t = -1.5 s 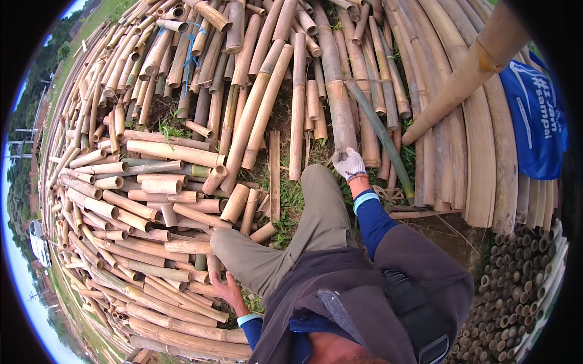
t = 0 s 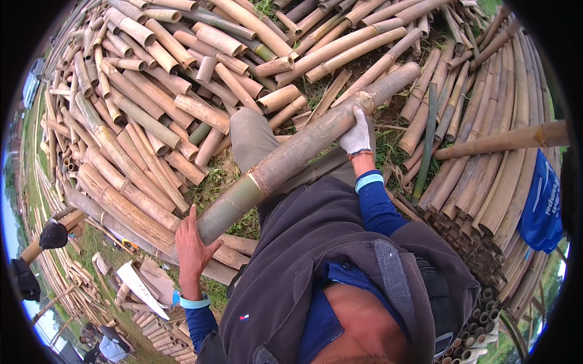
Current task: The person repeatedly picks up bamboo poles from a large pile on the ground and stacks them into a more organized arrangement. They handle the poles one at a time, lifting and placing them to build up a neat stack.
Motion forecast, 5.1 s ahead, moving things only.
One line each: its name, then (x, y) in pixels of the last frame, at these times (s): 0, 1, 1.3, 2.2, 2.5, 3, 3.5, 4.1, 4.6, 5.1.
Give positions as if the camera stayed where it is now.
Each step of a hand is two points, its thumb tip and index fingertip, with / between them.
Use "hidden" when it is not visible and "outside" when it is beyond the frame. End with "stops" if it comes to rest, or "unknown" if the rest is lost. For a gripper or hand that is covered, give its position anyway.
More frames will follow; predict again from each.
thick grey-green bamboo pole: (296, 153) (139, 286) (141, 282) (138, 236) stops
thick mottled tan bamboo pole: (426, 105) (426, 105) (426, 105) (426, 105) (426, 105) (424, 108) (426, 97) (419, 82) (386, 90) (345, 107)
left hand: (219, 243)/(194, 206) (175, 266)/(158, 280) (166, 268)/(152, 283) (161, 246)/(147, 256) (197, 182)/(184, 176) (230, 145)/(219, 135) (241, 140)/(232, 127) (250, 139)/(241, 127) (355, 96)/(339, 94) (300, 143)/(292, 112)
right hand: (356, 107)/(347, 102) (233, 129)/(229, 125) (250, 112)/(248, 112) (373, 112)/(367, 109) (398, 142)/(400, 147) (403, 143)/(412, 151) (396, 129)/(416, 140) (388, 109)/(385, 114) (326, 131)/(300, 126) (358, 126)/(343, 122)

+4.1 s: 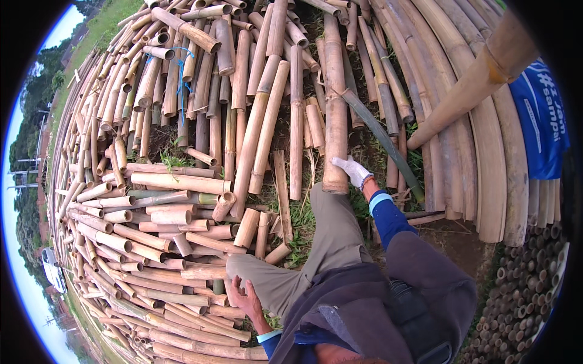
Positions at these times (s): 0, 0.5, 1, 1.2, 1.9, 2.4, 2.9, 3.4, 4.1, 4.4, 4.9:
thick mottled tan bamboo pole: (335, 100) (301, 181) (287, 223) (292, 235) (283, 250) (257, 266) (212, 343) outside outside outside outside
left hand: (249, 281)/(236, 276) (283, 210)/(277, 203) (279, 270)/(258, 245) (277, 298)/(253, 271) (288, 278)/(263, 249) (278, 313)/(253, 291) (263, 350)/(232, 348) outside outside outside outside
right hand: (332, 159)/(337, 156) (283, 263)/(268, 259) (315, 211)/(303, 214) (312, 183)/(300, 184) (275, 253)/(268, 250) (265, 306)/(255, 293) (246, 338)/(238, 325) (264, 249)/(263, 244) (273, 225)/(275, 223) (290, 217)/(293, 215) (301, 199)/(298, 201)

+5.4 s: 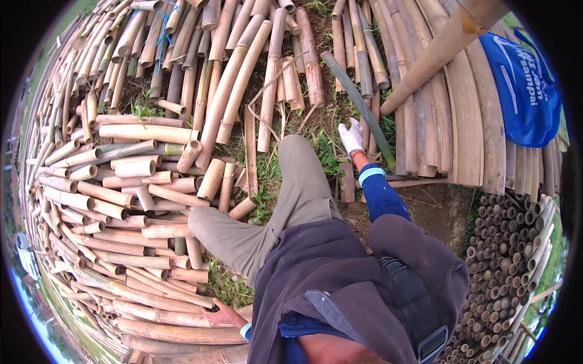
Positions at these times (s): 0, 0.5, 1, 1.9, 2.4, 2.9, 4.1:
green bamboo slat: (362, 105) (356, 99) (305, 135) (305, 135) (305, 135) (305, 135) (337, 79)
slim yellow and grey bamboo pole: (361, 50) (361, 50) (361, 50) (334, 72) (341, 77) stops
left hand: (213, 300)/(200, 308) (203, 266)/(189, 265) (207, 271)/(193, 268) (211, 269)/(199, 266) (210, 271)/(199, 269) (211, 266)/(199, 264) (189, 242)/(178, 239)
right hand: (340, 124)/(353, 118) (350, 111)/(364, 109) (346, 107)/(355, 104) (309, 130)/(314, 129) (357, 130)/(369, 132) (348, 124)/(359, 124) (334, 80)/(346, 70)

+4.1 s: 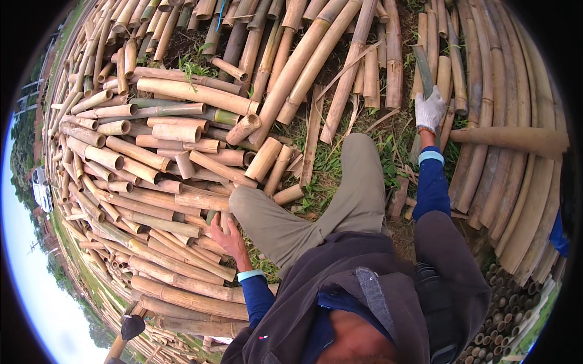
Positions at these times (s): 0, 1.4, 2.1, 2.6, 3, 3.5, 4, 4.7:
green bamboo slat: (428, 96) (418, 121) stops
long pale bamboo pole with grey band: (291, 68) (300, 81) (313, 123) (290, 160) (215, 220) (211, 345) (267, 332) hidden
left hand: (229, 220)/(217, 214) (239, 222)/(229, 216) (308, 192)/(306, 183) (292, 248)/(269, 228) (276, 281)/(252, 268) (242, 336)/(235, 349) (255, 340)/(257, 342) (243, 271)/(233, 268)
right hand: (421, 91)/(435, 86) (285, 113)/(278, 110) (320, 167)/(314, 146) (287, 187)/(284, 180) (256, 218)/(251, 210) (292, 165)/(292, 163) (326, 153)/(326, 151) (319, 139)/(319, 125)

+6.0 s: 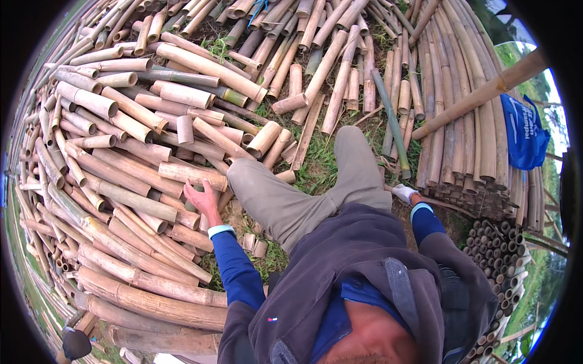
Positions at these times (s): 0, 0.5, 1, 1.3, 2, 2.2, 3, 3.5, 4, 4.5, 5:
short pinkish bamboo tube: (290, 104) (290, 104) (290, 104) (290, 104) hidden hidden (317, 100) (315, 97) (317, 97) (323, 93) (321, 105)
left hand: (204, 179)/(187, 179) (206, 174)/(178, 186) (211, 170)/(184, 182) (210, 178)/(182, 190) (220, 204)/(200, 214) (233, 224)/(220, 230) (209, 180)/(195, 180) (234, 134)/(211, 129) (242, 140)/(229, 135) (234, 141)/(226, 137) (234, 153)/(224, 149)
right hand: (389, 188)/(393, 190) (369, 182)/(371, 182) (355, 160)/(358, 160) (343, 138)/(346, 136) (298, 101)/(293, 95) (301, 102)/(299, 98) (330, 106)/(331, 104) (325, 98)/(324, 98) (323, 94)/(322, 95) (330, 93)/(327, 92) (338, 75)/(345, 72)

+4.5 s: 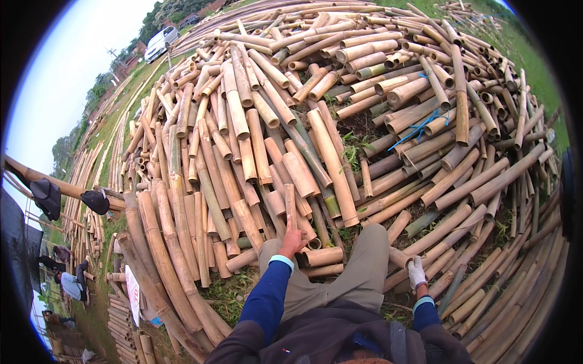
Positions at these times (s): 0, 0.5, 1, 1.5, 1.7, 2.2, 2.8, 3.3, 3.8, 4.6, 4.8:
short pinkish bamboo tube: (400, 258) (388, 268) stops
tan split bamboo piece: (451, 177) (451, 177) (451, 177) (450, 177) (453, 178) (486, 217) (478, 229) stops
grey-brown bamboo piece: (426, 148) (426, 148) (426, 148) (426, 148) (426, 148) (426, 148) (426, 148) (417, 148) (465, 198) (452, 200) (452, 200)
orange-brown bamboo pole: (460, 91) (460, 91) (460, 91) (460, 91) (460, 91) (460, 91) (460, 91) (460, 91) (460, 91) (460, 91) (444, 137)
left hand: (306, 240)/(305, 231) (299, 247)/(297, 237) (298, 235)/(293, 218) (289, 236)/(282, 212) (289, 236)/(283, 213) (288, 238)/(281, 214) (286, 244)/(278, 219) (286, 242)/(279, 218) (291, 239)/(285, 216) stops
right hand: (410, 260)/(410, 256) (427, 250)/(437, 250) (415, 249)/(429, 248) (418, 192)/(430, 206) (425, 192)/(422, 196) (458, 235)/(470, 239) (387, 156)/(404, 173) (393, 163)/(409, 166) (462, 234)/(467, 229) (428, 179)/(443, 182) (416, 164)/(427, 170)

